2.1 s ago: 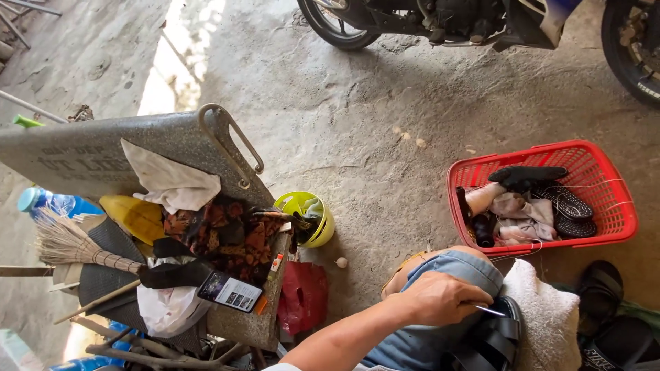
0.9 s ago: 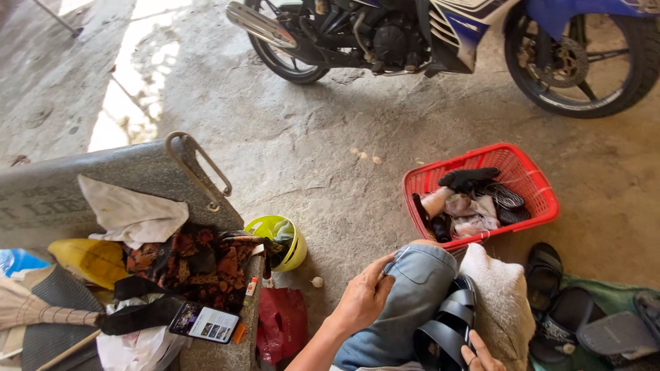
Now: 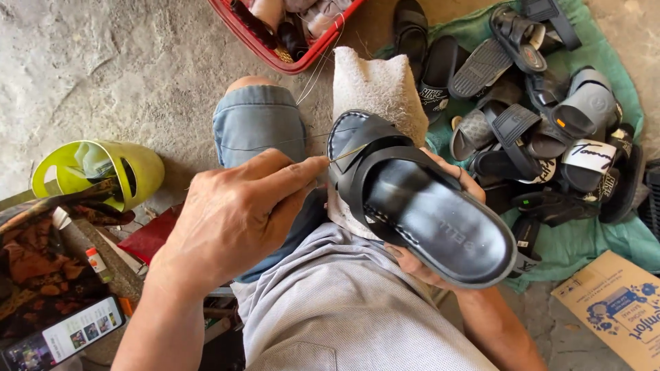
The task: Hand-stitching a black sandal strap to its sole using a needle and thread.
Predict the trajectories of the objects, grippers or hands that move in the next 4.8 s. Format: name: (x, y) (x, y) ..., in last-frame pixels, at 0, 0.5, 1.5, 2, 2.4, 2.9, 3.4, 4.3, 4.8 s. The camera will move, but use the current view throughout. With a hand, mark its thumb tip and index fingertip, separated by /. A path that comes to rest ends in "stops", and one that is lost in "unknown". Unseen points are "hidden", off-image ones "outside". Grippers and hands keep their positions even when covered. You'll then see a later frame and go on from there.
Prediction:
black cross-strap sandal: (415, 198) (423, 192) (431, 188) (431, 186) (437, 188) (449, 183) (455, 149) (445, 133) (445, 131)
stitching awl needle: (336, 159) (344, 124) hidden hidden (367, 123) (360, 117) (369, 124) hidden hidden
black thread: (460, 172) (446, 159) (441, 158) (438, 156) (436, 152) (444, 150) hidden hidden hidden
left hand: (301, 183)/(324, 163) (310, 140)/(332, 123) (340, 119)/(321, 156) (329, 128)/(342, 140) (339, 123)/(358, 134) (327, 117)/(351, 124) (344, 136)/(355, 128) (364, 109)/(345, 126) (365, 112)/(345, 126)
right hand: (425, 210)/(444, 160) (404, 240)/(415, 135) (419, 249)/(441, 140) (407, 239)/(441, 137) (415, 238)/(444, 135) (437, 242)/(457, 137) (515, 165)/(484, 100) (498, 115)/(476, 119) (495, 114)/(467, 113)

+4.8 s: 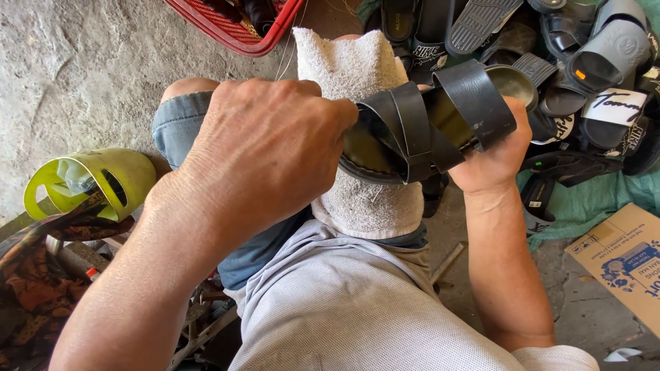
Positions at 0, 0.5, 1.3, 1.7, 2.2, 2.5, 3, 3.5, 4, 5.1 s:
black cross-strap sandal: (433, 122) (445, 161) (349, 235) (363, 223) (370, 219) (360, 224) (327, 238) (316, 221) (297, 176) (301, 167)
left hand: (327, 123)/(307, 142) (313, 163)/(329, 142) (289, 171)/(306, 153) (304, 168)/(321, 147) (304, 166)/(315, 145) (307, 166)/(316, 147) (264, 187)/(277, 178) (266, 185)/(277, 179) (289, 169)/(285, 161) (291, 144)/(265, 145)
right hand: (494, 96)/(458, 100) (465, 159)/(436, 115) (346, 280)/(362, 193) (370, 259)/(368, 181) (375, 250)/(375, 174) (358, 259)/(369, 184) (357, 237)/(338, 215) (335, 175)/(332, 157) (337, 167)/(328, 156) (345, 174)/(286, 153)

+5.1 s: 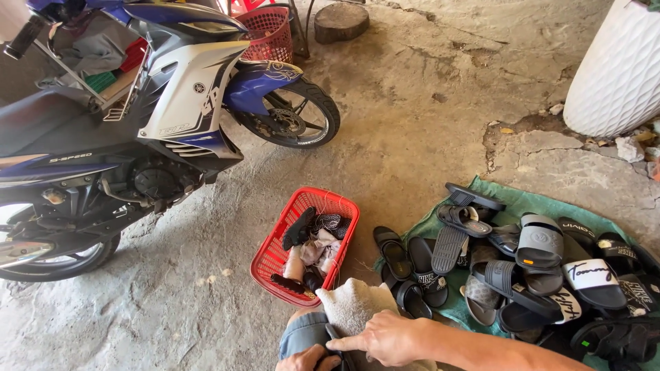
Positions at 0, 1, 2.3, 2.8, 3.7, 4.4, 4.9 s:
black cross-strap sandal: (338, 352) outside outside outside outside outside outside
stitching awl needle: hidden hidden outside (334, 318) hidden hidden outside
left hand: (337, 357)/(319, 362) outside (317, 366)/outside (335, 335)/(336, 338) outside outside outside/(273, 369)
right hand: (367, 352)/(328, 345) (326, 352)/(323, 334) outside/(364, 357) (377, 360)/(386, 363) outside/(377, 369) (486, 321)/(516, 347) outside

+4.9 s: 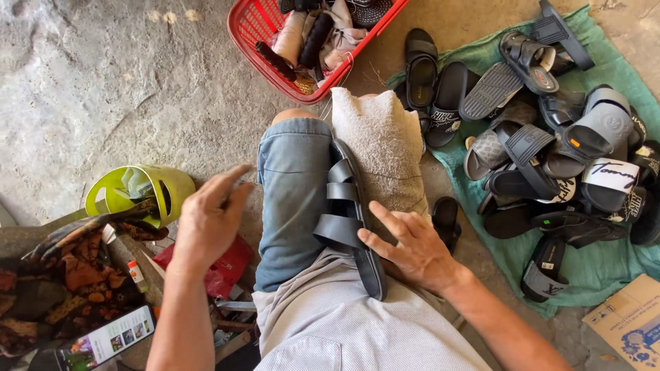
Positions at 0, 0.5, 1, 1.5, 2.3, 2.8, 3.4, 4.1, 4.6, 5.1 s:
black cross-strap sandal: (353, 218) (383, 222) (416, 221) (423, 221) (426, 222) (430, 215) (431, 215) (434, 215) (439, 214) (444, 212)
stitching awl needle: (247, 183) (290, 180) (333, 164) (375, 149) (379, 145) (382, 142) (383, 142) (383, 146) stops
black thread: (308, 191) (413, 203) (446, 191) (448, 180) (443, 179) (444, 169) (441, 167) (443, 170) (446, 169) (449, 168)
left hand: (249, 187)/(251, 167) (274, 201)/(286, 184) (341, 160)/(327, 172) (347, 146)/(326, 166) (355, 152)/(321, 179) (347, 141)/(323, 149) (345, 141)/(326, 148) (356, 145)/(343, 169) (341, 144)/(344, 152) (346, 153)/(351, 150)
right hand: (388, 237)/(358, 235) (375, 249)/(391, 196) (415, 290)/(425, 189) (438, 186)/(416, 168) (440, 180)/(414, 168) (441, 264)/(429, 164) (435, 238)/(424, 164) (443, 265)/(445, 168) (448, 266)/(444, 169) (442, 258)/(455, 168)

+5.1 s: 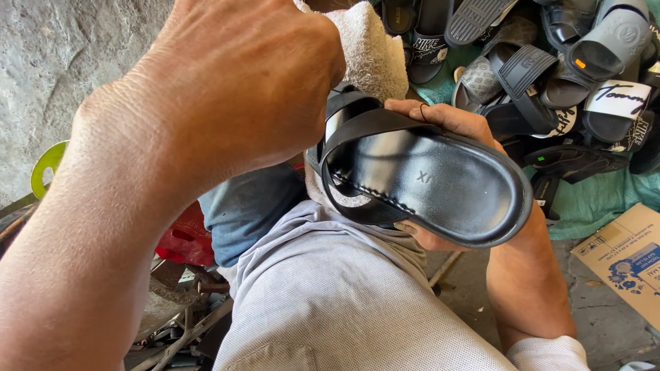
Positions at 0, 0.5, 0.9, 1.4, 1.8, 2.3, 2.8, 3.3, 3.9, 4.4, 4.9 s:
black cross-strap sandal: (421, 167) (420, 161) (416, 159) (412, 161) (415, 157) (355, 185) (282, 211) (285, 188) (283, 192) (290, 200) (285, 220)
stitching awl needle: (327, 93) (329, 94) (324, 91) (323, 93) (313, 109) (301, 125) (247, 148) (260, 124) (262, 129) (264, 133) (259, 166)
black thread: (423, 111) (442, 103) hidden hidden hidden (371, 134) (371, 134) (371, 134) (371, 134) (371, 134) (344, 137)
left hand: (277, 105)/(285, 100) (293, 95)/(285, 119) (296, 102)/(273, 125) (290, 108)/(283, 137) (303, 108)/(277, 125) (267, 163)/(289, 131) (227, 167)/(240, 146) (238, 143)/(259, 122) (237, 141)/(264, 115) (249, 146)/(259, 132) (242, 177)/(252, 168)
right hand: (412, 231)/(424, 112) (424, 230)/(451, 79) (414, 221)/(433, 108) (407, 212)/(431, 113) (408, 212)/(433, 108) (348, 217)/(362, 141) (282, 229)/(280, 161) (313, 196)/(288, 132) (309, 191)/(285, 135) (312, 197)/(284, 160) (318, 157)/(322, 125)

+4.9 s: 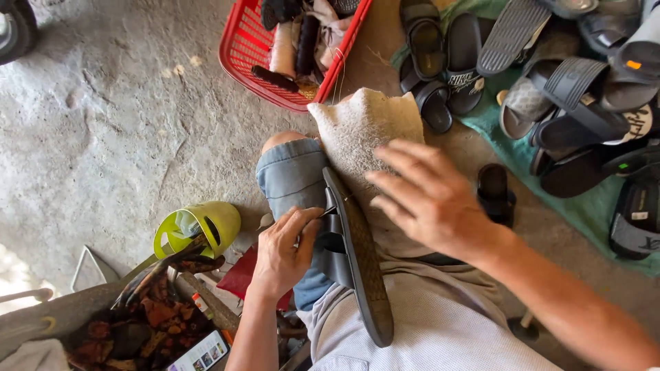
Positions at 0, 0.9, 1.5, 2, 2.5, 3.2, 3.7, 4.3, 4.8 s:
black cross-strap sandal: (353, 256) (354, 242) (352, 239) (349, 245) (350, 238) (329, 231) (359, 234) (345, 233) (345, 233)
stitching awl needle: (326, 211) (327, 201) (323, 199) (308, 217) (274, 251) (309, 210) (322, 252) (332, 236) (341, 222)
black thread: (394, 177) (351, 188) hidden hidden hidden (339, 198) (334, 198) (329, 198) (351, 187)
left hand: (314, 222)/(320, 214) (322, 207)/(321, 207) (328, 205)/(317, 200) (328, 224)/(293, 235) (269, 254)/(271, 267) (313, 209)/(303, 186) (331, 235)/(335, 247) (310, 209)/(320, 204) (332, 212)/(330, 195)
right hand: (374, 197)/(374, 170) (368, 196)/(353, 191) (363, 185)/(330, 172) (342, 181)/(320, 193) (360, 202)/(331, 177) (383, 247)/(380, 230) (365, 213)/(356, 175) (351, 205)/(345, 199) (366, 179)/(362, 184)

